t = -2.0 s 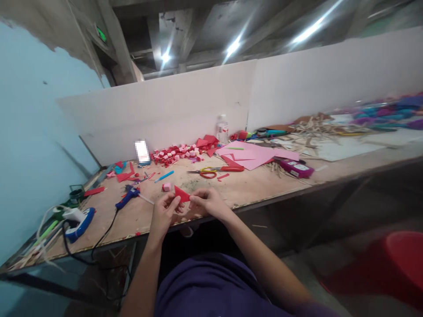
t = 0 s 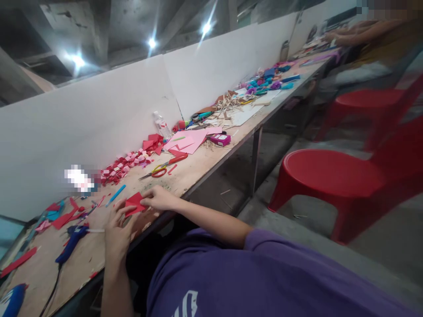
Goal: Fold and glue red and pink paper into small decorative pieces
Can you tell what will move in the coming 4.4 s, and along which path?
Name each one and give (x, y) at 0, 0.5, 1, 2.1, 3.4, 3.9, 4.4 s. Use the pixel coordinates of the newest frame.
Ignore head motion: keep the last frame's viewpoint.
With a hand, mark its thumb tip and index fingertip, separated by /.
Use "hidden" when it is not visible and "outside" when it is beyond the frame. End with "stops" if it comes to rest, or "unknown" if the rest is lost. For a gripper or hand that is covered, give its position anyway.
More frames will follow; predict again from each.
left hand: (139, 211)/(135, 211) (134, 211)/(133, 212) (136, 212)/(131, 212) (139, 207)/(144, 218) stops
right hand: (141, 204)/(144, 209) (133, 212)/(131, 208) (135, 210)/(135, 211) (136, 203)/(143, 205) stops

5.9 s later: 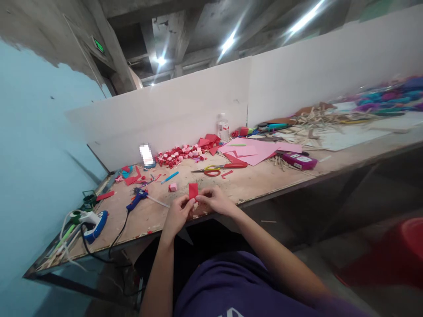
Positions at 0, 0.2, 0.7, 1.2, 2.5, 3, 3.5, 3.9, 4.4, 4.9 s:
small red paper piece: (193, 190) (192, 190) (193, 192) (196, 194) (197, 194) (195, 198) (197, 193) (197, 192) (195, 195) (196, 198)
left hand: (195, 199)/(193, 209) (194, 198)/(192, 208) (194, 197)/(192, 208) (195, 199)/(193, 208) (193, 199)/(193, 194) (187, 195)/(187, 199) (181, 192)/(182, 199) (196, 206)/(194, 199) (190, 199)/(189, 199) (191, 198)/(188, 194)
right hand: (195, 198)/(198, 204) (194, 199)/(198, 205) (194, 198)/(198, 203) (196, 194)/(200, 199) (196, 198)/(192, 191) (196, 201)/(192, 201) (196, 191)/(196, 197) (196, 190)/(194, 195) (194, 198)/(190, 199) (195, 203)/(189, 201)

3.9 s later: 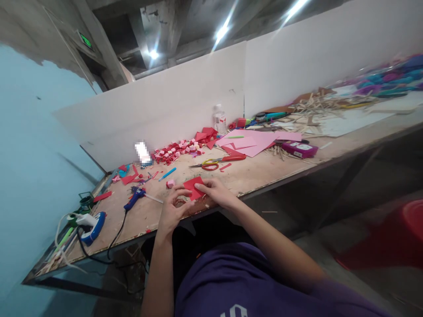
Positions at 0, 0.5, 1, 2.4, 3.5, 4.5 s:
left hand: (194, 202)/(191, 195) (187, 194)/(186, 194) stops
right hand: (193, 185)/(192, 190) (191, 193)/(188, 195) (193, 199)/(187, 197) (193, 195)/(194, 201) stops

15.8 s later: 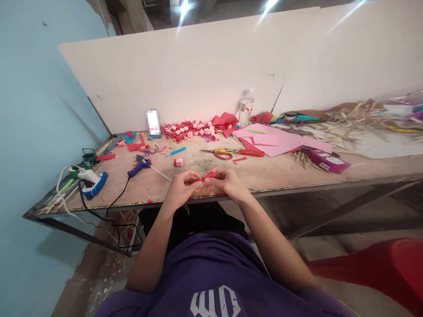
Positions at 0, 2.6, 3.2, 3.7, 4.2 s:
left hand: (204, 181)/(200, 180) (199, 178)/(200, 177) (200, 179)/(201, 178) (201, 179)/(203, 178) (197, 176)/(198, 175)

